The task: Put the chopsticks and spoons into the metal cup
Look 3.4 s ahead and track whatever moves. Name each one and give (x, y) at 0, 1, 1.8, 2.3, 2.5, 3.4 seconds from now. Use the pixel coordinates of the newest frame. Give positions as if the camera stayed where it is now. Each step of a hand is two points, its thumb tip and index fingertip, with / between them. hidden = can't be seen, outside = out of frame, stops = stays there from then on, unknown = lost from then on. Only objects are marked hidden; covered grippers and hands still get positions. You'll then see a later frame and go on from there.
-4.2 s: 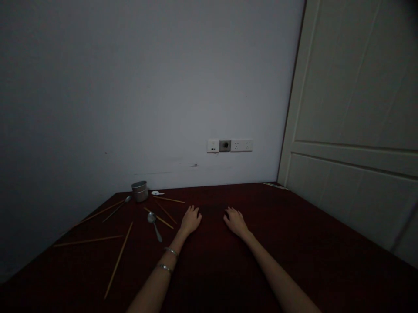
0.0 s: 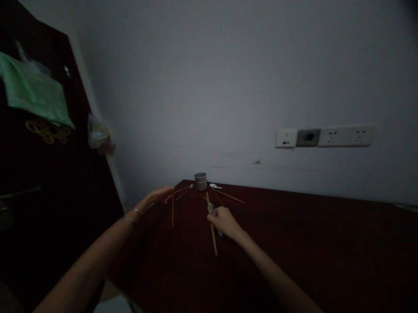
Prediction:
wooden chopstick: (212, 224) (279, 240) (273, 245) (272, 252) (271, 254) (271, 257)
wooden chopstick: hidden (277, 241) (271, 249) (269, 255) (269, 256) (270, 259)
right hand: (210, 216)/(213, 223) (276, 227)/(275, 234) (268, 232)/(269, 241) (264, 240)/(271, 248) (264, 243)/(270, 250) (266, 247)/(274, 257)

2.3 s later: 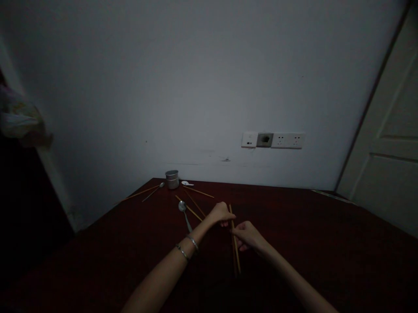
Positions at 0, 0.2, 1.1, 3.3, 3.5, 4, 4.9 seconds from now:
wooden chopstick: (190, 210) (190, 210) (190, 210) (198, 201) (205, 195) (231, 205) (243, 233)
wooden chopstick: (196, 203) (196, 203) (196, 203) hidden (206, 196) (233, 206) (245, 234)
left hand: (234, 217)/(230, 223) (233, 221)/(230, 225) (238, 224)/(230, 220) (180, 183)/(180, 189) (194, 179)/(193, 185) (225, 184)/(224, 187) (245, 203)/(245, 207)
right hand: (229, 230)/(235, 236) (229, 233)/(234, 238) (231, 236)/(237, 243) (197, 202)/(200, 197) (205, 197)/(206, 194) (231, 206)/(231, 204) (239, 193)/(238, 196)

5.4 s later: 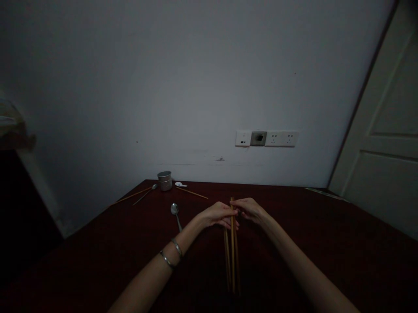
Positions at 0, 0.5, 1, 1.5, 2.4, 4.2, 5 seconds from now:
wooden chopstick: (133, 195) (133, 195) (133, 195) (133, 195) (133, 195) hidden (218, 184)
wooden chopstick: (193, 193) (193, 193) (193, 193) (193, 193) (193, 193) (196, 189) (228, 185)
left hand: (239, 211)/(237, 218) (223, 200)/(221, 207) (218, 204)/(219, 208) (216, 208)/(217, 210) (214, 204)/(215, 206) unknown
right hand: (231, 201)/(233, 208) (228, 209)/(233, 213) (226, 214)/(230, 212) (228, 214)/(233, 212) (226, 213)/(230, 214) (201, 189)/(200, 192) (225, 184)/(227, 183)

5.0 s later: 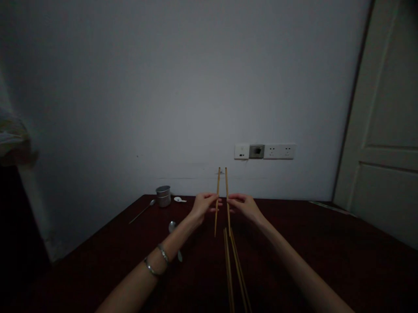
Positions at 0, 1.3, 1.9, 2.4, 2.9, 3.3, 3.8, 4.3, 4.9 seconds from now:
wooden chopstick: (217, 202) (233, 223) (245, 238) (248, 252) (249, 270) (250, 272) stops
wooden chopstick: (228, 202) (235, 223) (247, 237) (250, 251) (253, 269) stops
left hand: (219, 195)/(219, 197) (236, 215)/(236, 216) (246, 228)/(244, 230) (240, 224)/(237, 230) (228, 222)/(226, 227) (224, 222)/(223, 226) (222, 224)/(223, 227) (222, 226)/(223, 229) (218, 210)/(220, 214)
right hand: (226, 200)/(227, 199) (236, 205)/(236, 208) (240, 205)/(241, 206) (241, 218)/(245, 222) (240, 237)/(244, 234) (241, 239)/(244, 239) (240, 239)/(244, 238) (241, 240)/(244, 239) (249, 227)/(252, 234)

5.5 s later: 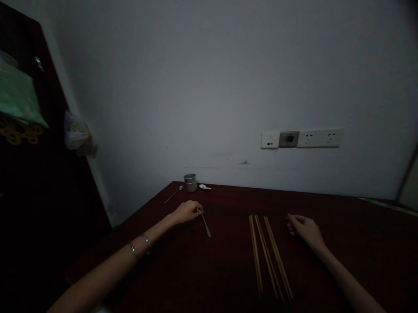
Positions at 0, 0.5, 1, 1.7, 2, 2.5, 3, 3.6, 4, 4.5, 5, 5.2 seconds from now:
long thin metal spoon: (174, 194) (175, 192) (176, 191) (171, 188) (172, 175) (235, 180) (261, 194) (275, 173) (266, 188) (272, 207) (279, 211) (289, 218)
left hand: (197, 213)/(202, 212) (173, 195)/(171, 196) (179, 192)/(175, 195) (170, 192)/(171, 193) (173, 178)/(173, 177) (236, 182)/(236, 180) (262, 194)/(261, 192) (258, 183)/(258, 183) (261, 185)/(263, 184) (279, 207)/(281, 211) (281, 203)/(282, 209) (267, 195)/(269, 203)
right hand: (287, 216)/(286, 220) (288, 216)/(286, 222) (287, 216)/(286, 223) (286, 216)/(285, 223) (284, 216)/(283, 222) (261, 205)/(259, 208) (253, 208)/(255, 209) (280, 183)/(278, 185) (284, 190)/(282, 195) (282, 194)/(281, 200) (279, 189)/(275, 193) (281, 192)/(280, 195)

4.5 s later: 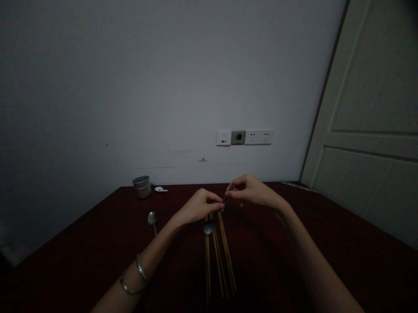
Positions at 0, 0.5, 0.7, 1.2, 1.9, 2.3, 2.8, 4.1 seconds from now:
long thin metal spoon: (219, 207) (226, 209) (235, 213) (234, 231) (232, 235) stops
left hand: (225, 206)/(227, 210) (228, 202)/(229, 207) (217, 194)/(220, 202) (211, 197)/(211, 207) (209, 200)/(210, 210) (209, 201)/(210, 211) (210, 202)/(210, 212) (150, 237)/(158, 235)
right hand: (227, 194)/(226, 199) (226, 189)/(223, 191) (229, 189)/(228, 192) (226, 211)/(228, 212) (222, 219)/(227, 218) (224, 220)/(227, 219) (224, 219)/(229, 219) (241, 202)/(241, 206)

